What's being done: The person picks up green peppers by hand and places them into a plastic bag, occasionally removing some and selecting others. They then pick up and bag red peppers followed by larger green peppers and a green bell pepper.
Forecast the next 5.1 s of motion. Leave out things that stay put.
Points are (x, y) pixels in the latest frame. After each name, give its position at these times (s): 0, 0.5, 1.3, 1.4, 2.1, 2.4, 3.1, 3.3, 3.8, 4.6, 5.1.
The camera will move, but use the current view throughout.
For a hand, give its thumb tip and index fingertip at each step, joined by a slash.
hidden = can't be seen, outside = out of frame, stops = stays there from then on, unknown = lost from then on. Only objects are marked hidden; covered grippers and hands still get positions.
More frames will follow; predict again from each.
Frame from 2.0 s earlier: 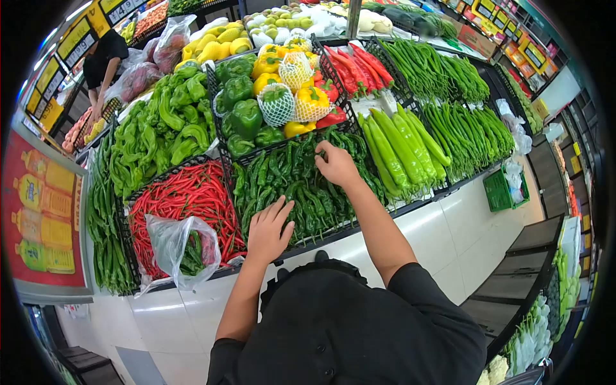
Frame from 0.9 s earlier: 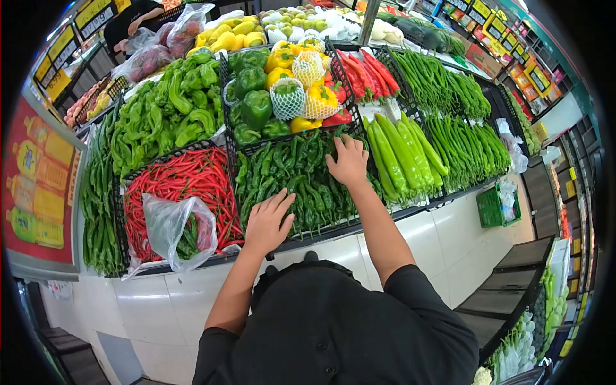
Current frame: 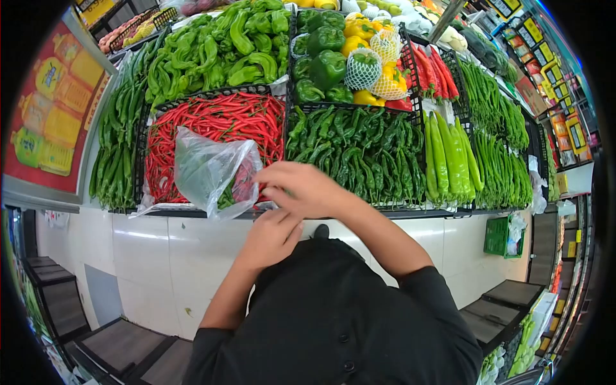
wrinkled dark green pepper: hidden hidden (355, 229) (369, 230) (377, 182) (370, 176) hidden hidden hidden hidden hidden
left hand: (299, 225)/(304, 213) (271, 238)/(278, 228) (323, 246)/(327, 226) (342, 253)/(342, 239) (365, 197)/(360, 196) (361, 188)/(356, 185) (358, 183)/(359, 170) (357, 183)/(356, 176) (301, 217)/(298, 213) (210, 217)/(205, 209) (204, 207)/(202, 200)
right hand: (269, 192)/(259, 180) (218, 186)/(216, 180) (374, 217)/(370, 215) (391, 210)/(385, 210) (372, 191)/(376, 203) (374, 193)/(370, 183) (379, 196)/(379, 174) (374, 195)/(374, 175) (373, 193)/(371, 175) (224, 215)/(214, 199) (211, 204)/(203, 189)

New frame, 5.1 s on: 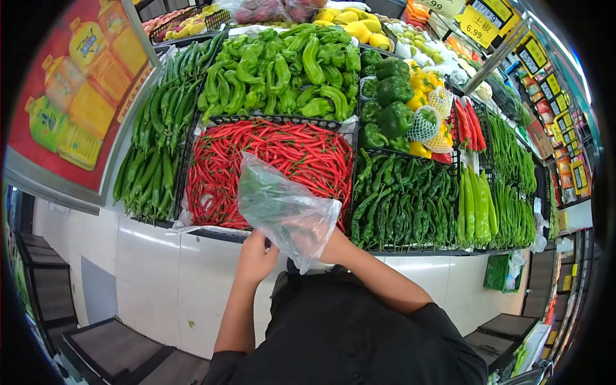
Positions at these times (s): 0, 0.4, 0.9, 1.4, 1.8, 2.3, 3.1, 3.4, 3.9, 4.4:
long dark green pepper: hidden hidden hidden (357, 250) (413, 258) (463, 264) (435, 208) hidden hidden hidden
slender dark green pepper: hidden hidden (349, 246) (366, 263) (414, 271) (464, 279) (482, 267) (477, 254) (457, 230) hidden
left hand: (278, 240)/(275, 233) (278, 241)/(275, 231) (275, 246)/(272, 240) (342, 292)/(342, 284) (414, 276)/(415, 271) (457, 274)/(454, 273) (437, 224)/(426, 219) (436, 225)/(425, 221) stops
right hand: (294, 241)/(286, 224) (293, 243)/(287, 227) (342, 254)/(336, 239) (386, 274)/(383, 261) (427, 287)/(428, 278) (468, 293)/(470, 282) (480, 265)/(479, 257) (474, 252)/(475, 244) (452, 237)/(457, 227) (450, 237)/(453, 227)

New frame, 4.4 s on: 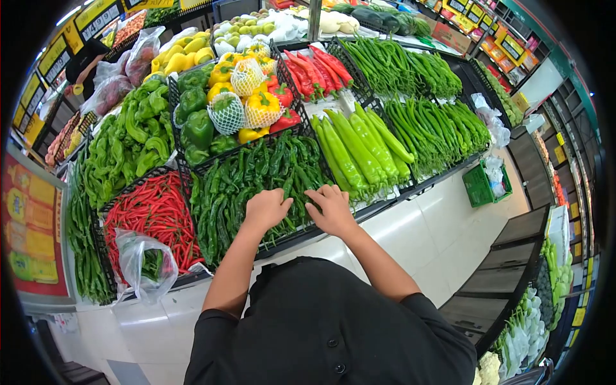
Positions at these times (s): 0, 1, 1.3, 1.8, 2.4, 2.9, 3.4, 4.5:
left hand: (290, 201)/(278, 205) (239, 256)/(235, 264) (183, 285)/(174, 277) (172, 304)/(168, 301) (167, 314)/(165, 313) (168, 312)/(166, 311) (164, 312)/(162, 311) (159, 310)/(158, 305)
right hand: (310, 207)/(308, 194) (313, 195)/(312, 181) (298, 209)/(297, 193) (164, 306)/(153, 295) (156, 283)/(151, 271) (155, 281)/(145, 268) (136, 290)/(134, 277) (141, 277)/(147, 279)

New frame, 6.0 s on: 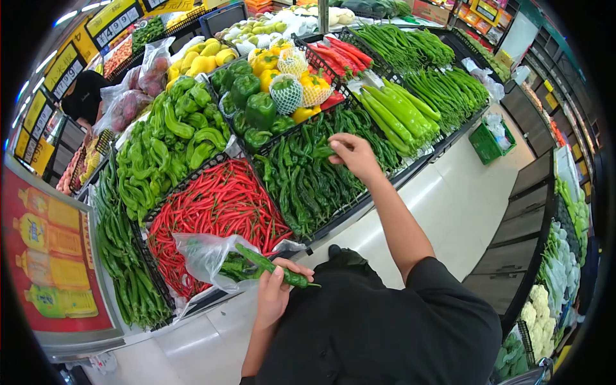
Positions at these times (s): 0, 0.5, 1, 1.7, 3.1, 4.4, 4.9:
clear plastic bag of green peppers: (219, 260) (219, 260) (219, 260) (219, 260) (219, 260) (216, 256) (213, 247)
curved green pepper: (325, 151) (313, 141) hidden hidden hidden hidden hidden
long pointed green pepper: (272, 268) (313, 219) (318, 211) (299, 194) (323, 126) hidden hidden
left hand: (277, 267)/(294, 270) (321, 218)/(334, 220) (326, 210)/(338, 211) (301, 197)/(307, 193) (308, 224)/(311, 214) (222, 277)/(218, 284) (208, 274)/(208, 272)
right hand: (333, 144)/(329, 140) (314, 145)/(313, 138) (319, 149)/(320, 145) (321, 210)/(313, 194) (318, 131)/(327, 125) (238, 275)/(218, 266) (210, 270)/(194, 258)

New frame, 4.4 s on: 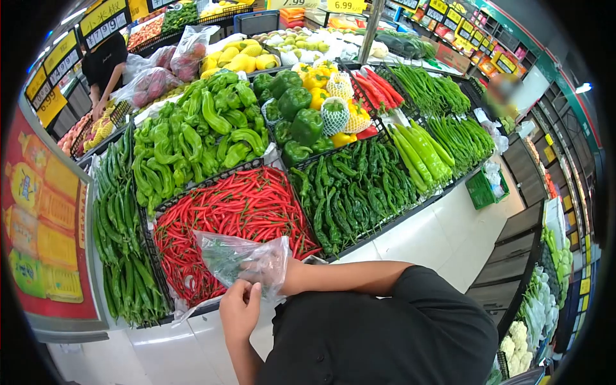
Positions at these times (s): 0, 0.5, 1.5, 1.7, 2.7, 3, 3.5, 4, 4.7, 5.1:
clear plastic bag of green peppers: (244, 263) (246, 253) (244, 247) (247, 254) stops
short green pepper: hidden hidden (302, 231) (334, 217) (440, 210) (433, 192) (388, 148) (385, 151) (390, 149) hidden
small bunch of green peppers: hidden hidden (317, 249) (340, 235) (414, 239) (413, 233) (382, 230) (366, 228) (359, 235) (364, 235)
left hand: (257, 286)/(250, 293) (242, 281)/(239, 279) (226, 277)/(225, 268) (243, 296)/(249, 296) (419, 230)/(417, 228) (418, 226)/(415, 225) (388, 222)/(386, 219) (373, 221)/(372, 218) (364, 229)/(364, 226) (370, 229)/(369, 224)
right hand: (266, 285)/(248, 274) (245, 277)/(230, 263) (302, 257)/(280, 242) (328, 244)/(309, 225) (438, 214)/(433, 199) (434, 201)/(429, 183) (389, 155)/(389, 138) (387, 160)/(387, 150) (392, 154)/(395, 151) (395, 165)/(395, 157)

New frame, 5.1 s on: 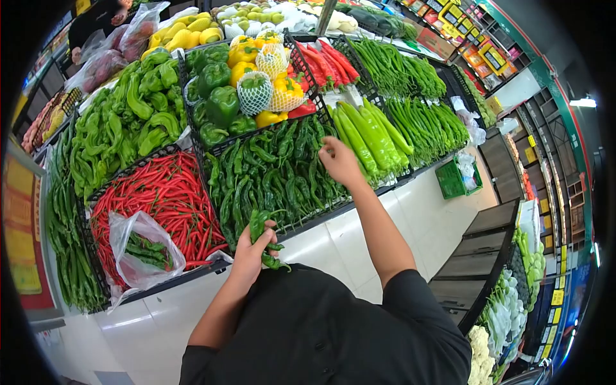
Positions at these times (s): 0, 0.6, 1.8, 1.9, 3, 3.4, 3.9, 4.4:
small bunch of green peppers: (263, 238) (286, 222) (254, 248) (255, 247) (241, 240) (247, 236) (253, 204) (258, 212)
left hand: (270, 231)/(272, 224) (294, 217)/(295, 208) (265, 249)/(266, 241) (266, 248)/(268, 238) (250, 229)/(252, 220) (243, 218)/(248, 206) (250, 191)/(244, 173) (254, 217)/(254, 199)
right hand: (321, 152)/(324, 142) (308, 203)/(307, 190) (275, 241)/(272, 237) (276, 245)/(272, 239) (291, 211)/(287, 204) (284, 223)/(283, 212) (268, 227)/(270, 215) (268, 229)/(266, 216)

